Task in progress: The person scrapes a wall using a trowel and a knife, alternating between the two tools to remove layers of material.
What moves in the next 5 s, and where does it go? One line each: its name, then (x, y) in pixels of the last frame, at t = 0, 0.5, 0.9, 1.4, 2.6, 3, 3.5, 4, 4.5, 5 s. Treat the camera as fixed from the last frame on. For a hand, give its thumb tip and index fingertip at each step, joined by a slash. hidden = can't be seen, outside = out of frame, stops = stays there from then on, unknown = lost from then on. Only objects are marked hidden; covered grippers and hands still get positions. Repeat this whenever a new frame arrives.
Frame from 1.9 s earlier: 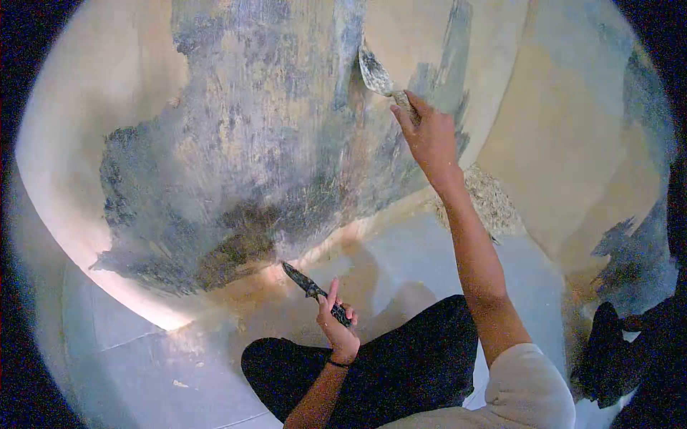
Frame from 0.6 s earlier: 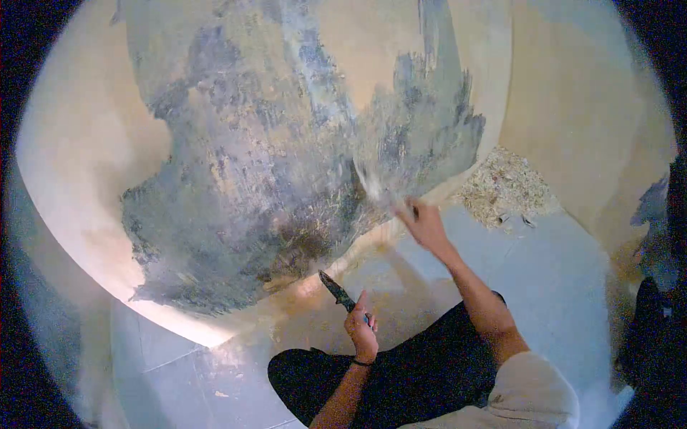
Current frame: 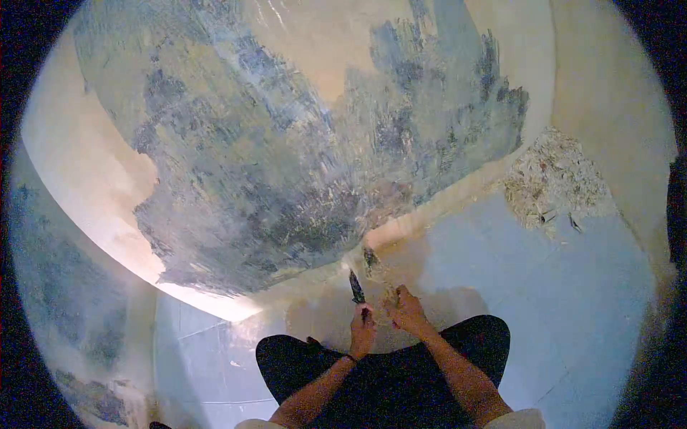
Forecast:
pointed metal trowel: (379, 275) (386, 266) (393, 270) (392, 263) (336, 140) (338, 167) (339, 148) (347, 169) (336, 144) (322, 133)
black folding knife: (359, 295) (363, 299) (358, 301) (361, 303) (355, 304) (355, 306) stops
right hand: (381, 301)/(393, 293) (386, 295)/(397, 289) (393, 290)/(396, 289) (394, 283)/(396, 284) (342, 176)/(372, 158) (343, 192)/(372, 176) (353, 183)/(377, 170) (353, 188)/(378, 173) (345, 177)/(371, 164) (332, 161)/(363, 143)

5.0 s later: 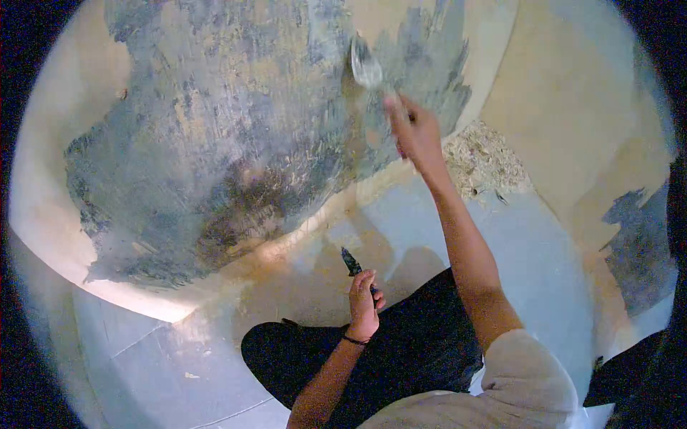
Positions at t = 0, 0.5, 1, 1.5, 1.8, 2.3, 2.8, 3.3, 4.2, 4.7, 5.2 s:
pointed metal trowel: (370, 76) (382, 52) (449, 131) (502, 310) (498, 313) (497, 313) (511, 205) outside (385, 77) (382, 95) (375, 78)
black folding knife: (355, 269) (353, 268) (360, 261) (327, 219) (324, 185) (395, 216) (356, 126) outside outside outside outside
left hand: (373, 274)/(371, 277) (371, 274)/(371, 276) (370, 279)/(367, 272) (351, 252)/(311, 237) (331, 212)/(301, 200) (380, 224)/(370, 213) (347, 139)/(337, 124) outside outside outside outside
right hand: (389, 103)/(400, 96) (400, 82)/(409, 76) (468, 162)/(470, 160) (499, 330)/(506, 326) (497, 334)/(503, 331) (495, 334)/(499, 333) (505, 309)/(510, 304) outside (405, 105)/(409, 103) (399, 123)/(406, 119) (393, 114)/(401, 111)

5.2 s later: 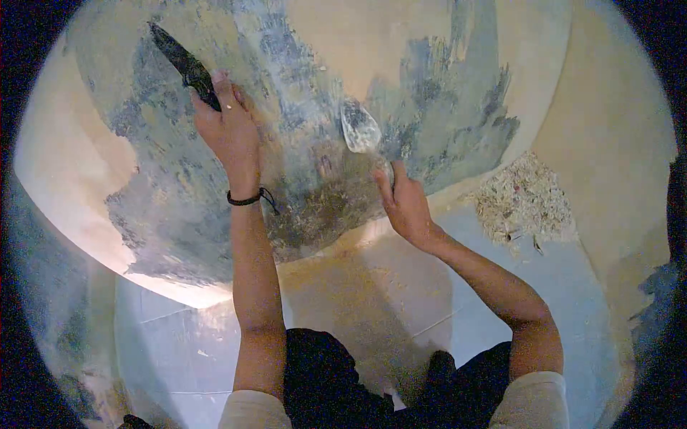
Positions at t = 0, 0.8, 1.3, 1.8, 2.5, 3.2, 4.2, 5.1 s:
pointed metal trowel: (365, 138) (366, 152) (390, 147) (368, 142) (374, 163) (375, 146) (387, 153) (390, 145)
black folding knife: (194, 73) (196, 76) (196, 78) (204, 75) (184, 83) (220, 70) (196, 81) (227, 74)
left hand: (222, 71)/(230, 84) (223, 73)/(232, 80) (224, 73)/(234, 80) (230, 71)/(240, 76) (204, 77)/(216, 81) (242, 68)/(254, 69) (220, 75)/(233, 77) (250, 71)/(260, 74)
right hand: (378, 183)/(395, 174) (384, 190)/(382, 186) (401, 187)/(399, 193) (389, 179)/(389, 177) (386, 198)/(383, 199) (389, 177)/(393, 167) (404, 181)/(405, 183) (396, 82)/(388, 98)

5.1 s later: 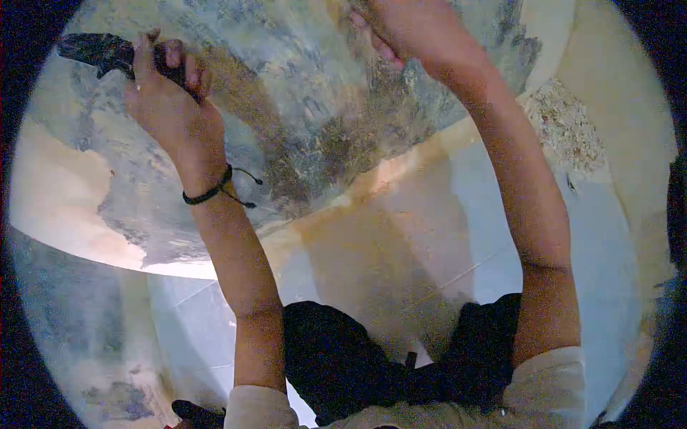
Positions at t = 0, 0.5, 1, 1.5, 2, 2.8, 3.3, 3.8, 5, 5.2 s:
pointed metal trowel: (380, 69) (381, 63) outside (367, 56) (302, 3) (319, 5) (370, 44) (369, 59) outside outside
black folding knife: (120, 56) (120, 53) (104, 73) (128, 40) (114, 51) (97, 72) (98, 75) (111, 61) (51, 111) (49, 107)
left hand: (144, 39)/(162, 34) (144, 40)/(165, 32) (129, 56)/(149, 48) (160, 25)/(181, 21) (140, 32)/(159, 25) (118, 58)/(141, 44) (119, 59)/(140, 46) (136, 45)/(157, 33) (67, 81)/(90, 63) (64, 86)/(89, 66)
right hand: outside/(346, 4) (404, 97)/(423, 95) (338, 11)/(353, 8) (393, 93)/(414, 90) (362, 48)/(345, 20) (347, 44)/(375, 36) (401, 78)/(419, 66) (389, 93)/(410, 96) outside (353, 44)/(384, 35)

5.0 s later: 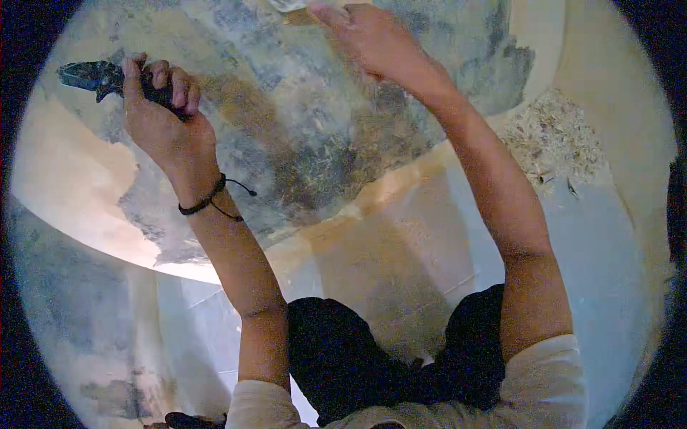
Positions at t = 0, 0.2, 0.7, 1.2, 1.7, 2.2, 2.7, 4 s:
pointed metal trowel: (292, 4) (335, 20) (326, 39) (322, 26) (388, 62) (326, 24) (402, 58) (409, 54)
black folding knife: (114, 79) (114, 75) (133, 71) (151, 62) (171, 50) (157, 56) (175, 45) (159, 58)
left hand: (133, 59)/(153, 51) (130, 62)/(152, 53) (152, 61)/(169, 51) (171, 55)/(188, 48) (193, 36)/(209, 32) (175, 48)/(192, 42) (194, 39)/(210, 31) (176, 51)/(193, 43)
right hand: (328, 24)/(335, 20) (358, 59)/(383, 52) (345, 65)/(368, 61) (352, 60)/(371, 38) (413, 84)/(432, 86) (363, 59)/(367, 32) (422, 86)/(435, 86) (426, 82)/(446, 87)

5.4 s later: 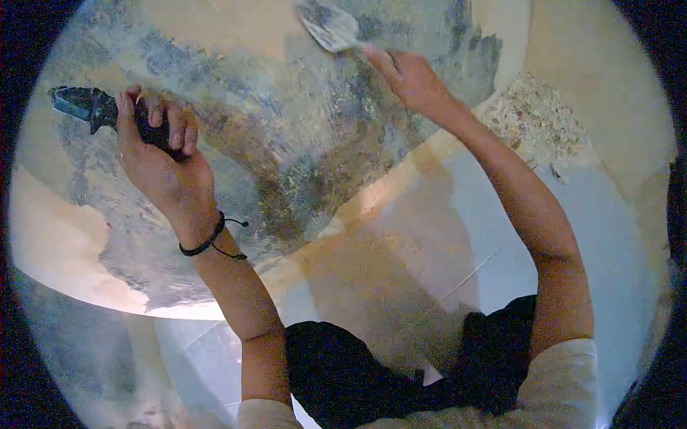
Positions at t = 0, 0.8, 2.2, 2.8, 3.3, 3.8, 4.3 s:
pointed metal trowel: (337, 33) (336, 69) (293, 40) (300, 55) (253, 50) (229, 8) (257, 93)
black folding knife: (107, 110) (109, 118) (73, 160) (80, 146) (169, 116) (247, 191) (221, 206)
left hand: (121, 100)/(142, 88) (120, 109)/(139, 100) (82, 150)/(96, 133) (89, 134)/(109, 126) (192, 116)/(217, 136) (265, 199)/(282, 214) (241, 211)/(260, 216)
right hand: (368, 56)/(383, 62) (356, 94)/(390, 114) (312, 71)/(347, 77) (325, 85)/(347, 86) (276, 103)/(292, 75) (269, 55)/(276, 47) (285, 143)/(283, 119)

